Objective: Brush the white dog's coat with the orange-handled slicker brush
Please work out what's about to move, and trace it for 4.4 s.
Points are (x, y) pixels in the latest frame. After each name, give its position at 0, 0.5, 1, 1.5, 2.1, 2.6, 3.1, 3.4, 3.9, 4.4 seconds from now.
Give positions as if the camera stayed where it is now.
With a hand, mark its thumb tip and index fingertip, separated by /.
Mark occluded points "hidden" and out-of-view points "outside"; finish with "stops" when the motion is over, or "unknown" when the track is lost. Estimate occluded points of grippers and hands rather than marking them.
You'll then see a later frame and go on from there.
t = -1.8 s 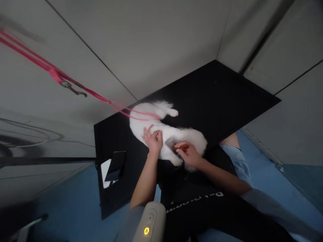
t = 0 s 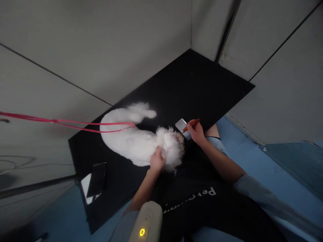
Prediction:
orange-handled slicker brush: (186, 128) (175, 126) (168, 128) (174, 127) (174, 132) (174, 155) (159, 136) (150, 140) (146, 144) (143, 146)
small fluffy white dog: (137, 141) (138, 141) (140, 143) (141, 143) (142, 139) (137, 134) (138, 141) (137, 144) (138, 142) hidden
left hand: (162, 154)/(161, 147) (165, 163)/(167, 158) (171, 163)/(173, 160) (172, 161)/(173, 162) (140, 145)/(133, 144) (159, 144)/(158, 138) (164, 170)/(163, 167) (157, 177)/(151, 172) (156, 179)/(150, 174) unknown
right hand: (184, 129)/(185, 129) (171, 127)/(171, 126) (164, 126)/(165, 125) (171, 123)/(173, 122) (168, 132)/(167, 131) (171, 151)/(171, 148) (157, 136)/(160, 132) (150, 144)/(153, 139) (146, 148)/(149, 143) (141, 150)/(145, 145)

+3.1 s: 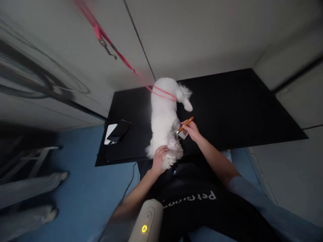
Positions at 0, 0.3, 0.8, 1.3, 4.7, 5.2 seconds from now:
orange-handled slicker brush: (183, 127) (175, 126) (171, 127) (168, 127) (176, 121) (174, 122)
left hand: (171, 156)/(172, 153) (162, 159)/(159, 152) (159, 159)/(156, 153) unknown
right hand: (182, 127)/(185, 125) (174, 129)/(177, 127) (169, 129)/(173, 128) (166, 129)/(169, 127) (171, 122)/(175, 122) (173, 121)/(176, 122)

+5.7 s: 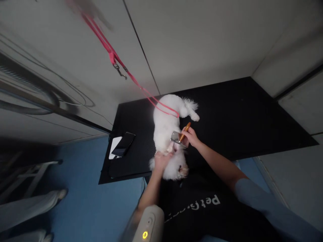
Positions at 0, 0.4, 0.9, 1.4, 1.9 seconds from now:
orange-handled slicker brush: (181, 136) (187, 128) (189, 134) (187, 138) (178, 134)
left hand: (174, 152)/(170, 150) (170, 149)/(169, 146) (169, 150)/(165, 145) (169, 150)/(165, 146) (171, 149)/(170, 147)
right hand: (180, 133)/(183, 133) (185, 128)/(188, 129) (188, 133)/(190, 134) (187, 135)/(189, 135) (178, 129)/(181, 129)

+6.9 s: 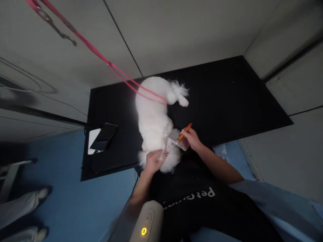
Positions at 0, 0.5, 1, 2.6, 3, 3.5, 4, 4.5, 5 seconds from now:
orange-handled slicker brush: (181, 138) (175, 146) (190, 132) (175, 122) (174, 127) (178, 114) (174, 117) (171, 126) (169, 129)
left hand: (167, 154)/(162, 159) (168, 156)/(160, 148) (167, 156)/(161, 145) unknown
right hand: (184, 128)/(186, 130) (180, 132)/(182, 133) (187, 129)/(188, 130) (175, 120)/(178, 120) (174, 117)/(177, 118) (174, 115)/(178, 116) (173, 115)/(176, 115) (172, 119)/(175, 118) (170, 117)/(173, 117)

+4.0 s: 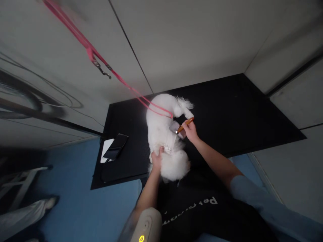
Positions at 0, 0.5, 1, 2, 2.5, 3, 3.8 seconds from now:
orange-handled slicker brush: (180, 128) (178, 137) (176, 140) (178, 127) (177, 127) (175, 132) (174, 136)

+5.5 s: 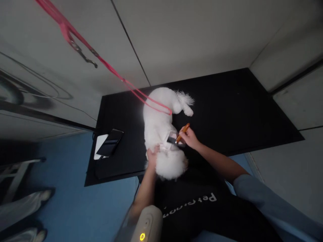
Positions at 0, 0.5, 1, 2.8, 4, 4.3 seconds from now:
orange-handled slicker brush: (178, 138) (181, 137) (180, 129) (170, 136) (173, 126) (173, 120)
right hand: (182, 131)/(184, 130) (182, 131)/(184, 131) (179, 128)/(181, 128) (170, 128)/(173, 127) (173, 123)/(175, 122) (172, 122)/(174, 120)

